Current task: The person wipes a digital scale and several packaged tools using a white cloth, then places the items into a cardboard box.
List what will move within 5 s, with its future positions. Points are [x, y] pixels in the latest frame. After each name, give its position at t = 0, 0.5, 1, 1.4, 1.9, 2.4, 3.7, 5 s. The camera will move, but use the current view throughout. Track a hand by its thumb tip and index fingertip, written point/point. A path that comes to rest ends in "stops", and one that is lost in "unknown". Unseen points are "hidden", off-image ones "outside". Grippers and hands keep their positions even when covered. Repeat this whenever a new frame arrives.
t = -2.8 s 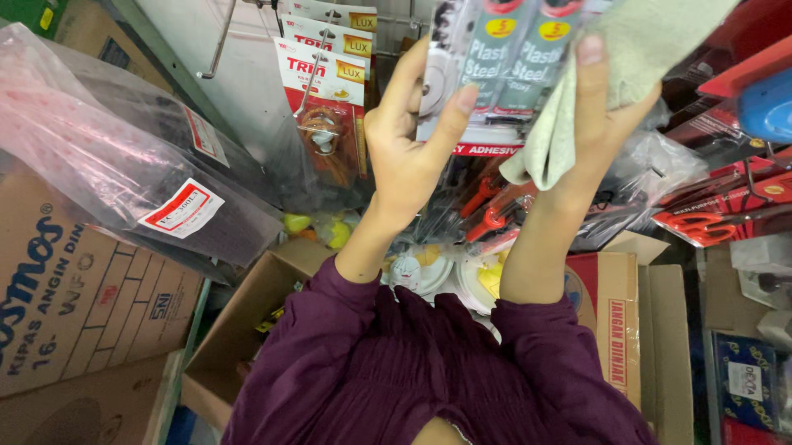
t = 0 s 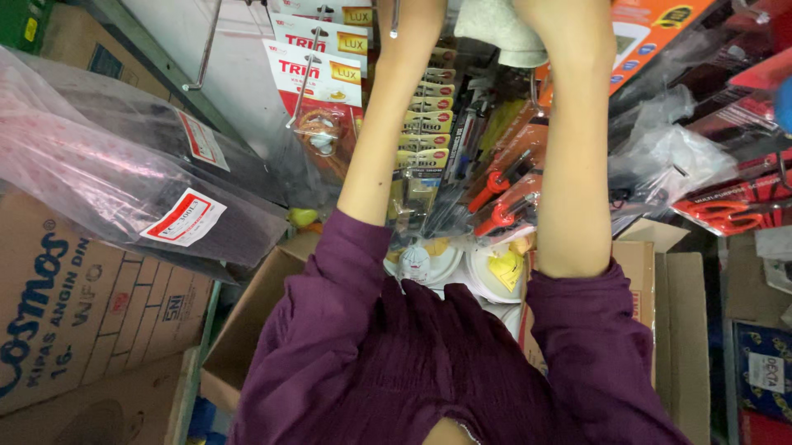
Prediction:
white cloth: hidden [506, 34] [506, 43] [580, 265] outside outside outside outside
blue-carded cutter knife pack: hidden hidden hidden hidden [317, 336] [317, 336] [319, 336] [402, 415]

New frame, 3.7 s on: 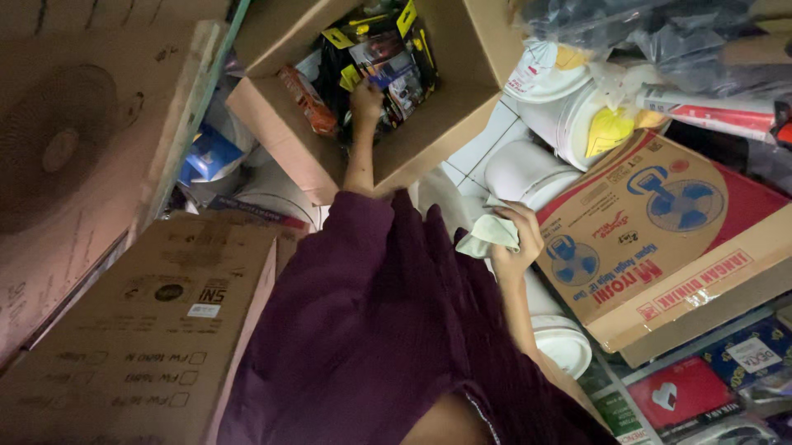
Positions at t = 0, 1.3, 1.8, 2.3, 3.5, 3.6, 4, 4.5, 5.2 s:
white cloth: [488, 235] [598, 344] [679, 338] outside [706, 402] [643, 376] [572, 323] [600, 342] [688, 347]
blue-carded cutter knife pack: [386, 67] [526, 204] [555, 239] [551, 207] [562, 205] [568, 198] [545, 204] [571, 222] [694, 174]
left hand: [377, 69]/[377, 71] [585, 301]/[567, 297] [629, 354]/[627, 321] [579, 308]/[610, 280] [616, 316]/[634, 276] [614, 333]/[639, 286] [635, 401]/[684, 327] [631, 357]/[673, 324] [684, 324]/[689, 300]
right hand: [496, 227]/[500, 211] [609, 316]/[697, 320] [687, 324]/[707, 321] outside [705, 399]/[749, 383] [644, 369]/[692, 351] [581, 317]/[600, 304] [640, 332]/[619, 304] [699, 358]/[730, 310]

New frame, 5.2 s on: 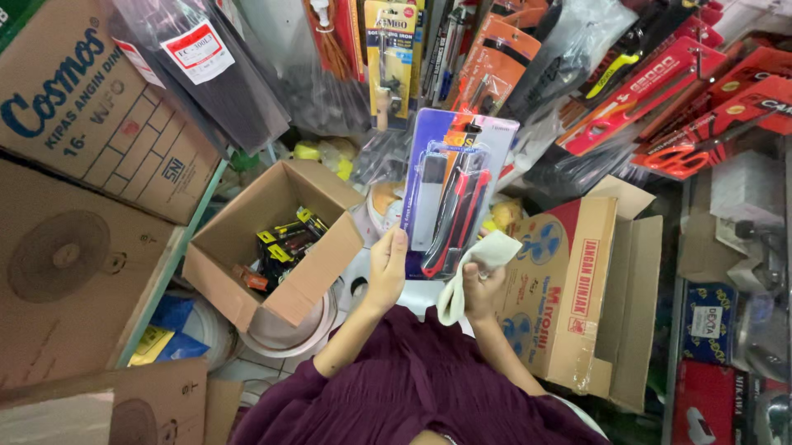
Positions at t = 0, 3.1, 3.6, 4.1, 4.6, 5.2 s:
white cloth: [473, 272] outside outside [468, 126] [389, 259] [265, 263]
right hand: [469, 269]/[481, 236] outside outside [476, 119]/[489, 104] [390, 248]/[398, 228] [260, 255]/[269, 241]

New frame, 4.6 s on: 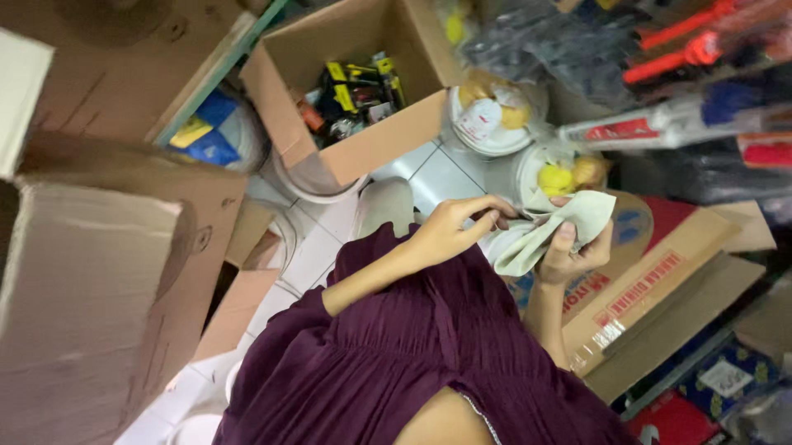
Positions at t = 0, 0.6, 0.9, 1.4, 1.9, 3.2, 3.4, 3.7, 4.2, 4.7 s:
white cloth: [553, 231] [404, 150] [355, 98] [351, 80] [363, 64] [323, 62] [368, 67] [449, 84] [488, 106] [592, 167]
yellow and black cutter knife pack: hidden hidden hidden [313, 63] [323, 59] [341, 99] [348, 112] [386, 126] [461, 119] [572, 118]
left hand: [493, 215]/[508, 210] [324, 156]/[337, 147] [301, 120]/[315, 113] [297, 77]/[308, 70] [297, 76]/[305, 69] [324, 105]/[360, 100] [336, 121]/[368, 114] [374, 128]/[397, 132] [440, 124]/[440, 132] [555, 122]/[552, 135]
right hand: [569, 224]/[582, 202] [406, 139]/[419, 127] [354, 78]/[362, 71] [321, 73]/[301, 61] [329, 59]/[330, 63] [306, 63]/[339, 13] [352, 60]/[376, 45] [459, 65]/[465, 66] [510, 116]/[523, 70] [611, 157]/[608, 119]

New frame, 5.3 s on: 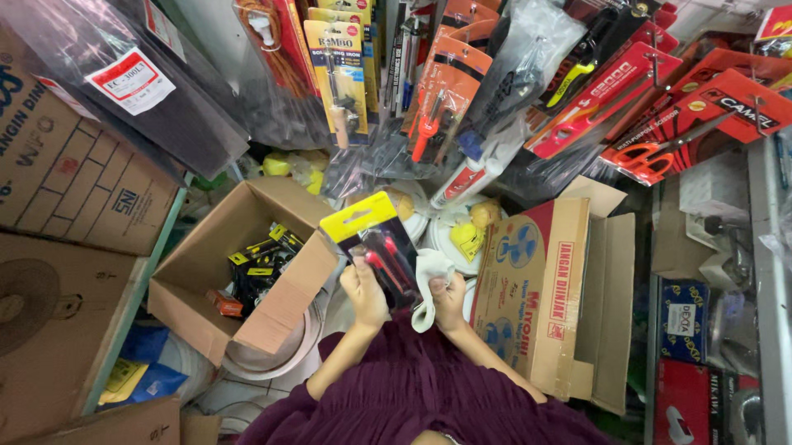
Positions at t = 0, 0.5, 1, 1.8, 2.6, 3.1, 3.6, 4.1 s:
white cloth: [429, 282] [419, 271] [466, 245] [397, 238] [413, 241] [385, 286] [415, 275] [436, 272]
yellow and black cutter knife pack: [375, 250] [365, 248] [334, 237] [393, 295] [385, 236] [313, 227] [342, 232] [379, 226]
left hand: [361, 258]/[383, 264] [337, 250]/[394, 231] [317, 254]/[344, 220] [398, 276]/[411, 244] [383, 269]/[375, 226] [281, 267]/[334, 200] [308, 246]/[364, 202] [356, 230]/[364, 226]
right hand: [439, 281]/[425, 270] [423, 266]/[410, 263] [456, 273]/[454, 257] [403, 252]/[407, 210] [413, 262]/[429, 224] [379, 294]/[386, 288] [424, 250]/[413, 245] [431, 263]/[431, 249]

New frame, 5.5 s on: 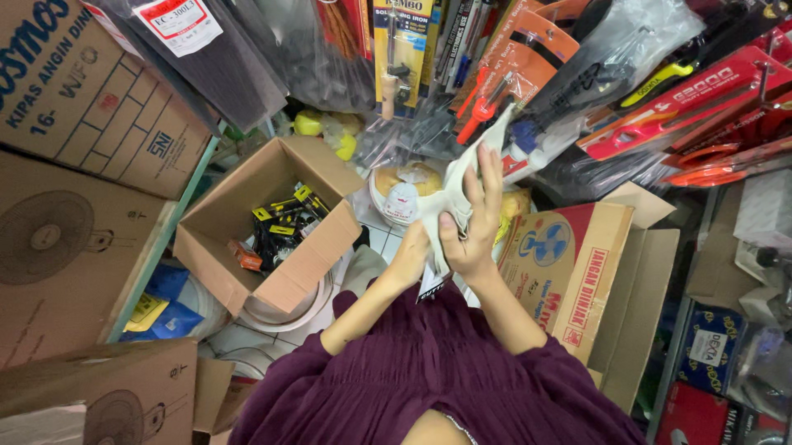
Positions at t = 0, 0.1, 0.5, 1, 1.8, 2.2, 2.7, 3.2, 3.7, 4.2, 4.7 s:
white cloth: [455, 198] [454, 196] [503, 176] [443, 228] [418, 260] [463, 229] outside outside outside outside outside
yellow and black cutter knife pack: [433, 269] [435, 264] [452, 266] [442, 214] [411, 173] [448, 151] outside outside outside outside outside
left hand: [432, 221]/[455, 214] [432, 222]/[457, 222] [455, 236]/[470, 228] [436, 220]/[448, 217] [383, 187]/[412, 165] [451, 192]/[423, 134] outside outside outside outside outside
right hand: [446, 211]/[470, 164] [452, 201]/[477, 164] [529, 152]/[513, 166] [431, 252]/[464, 202] [417, 275]/[433, 235] [455, 228]/[466, 206] outside outside outside outside outside

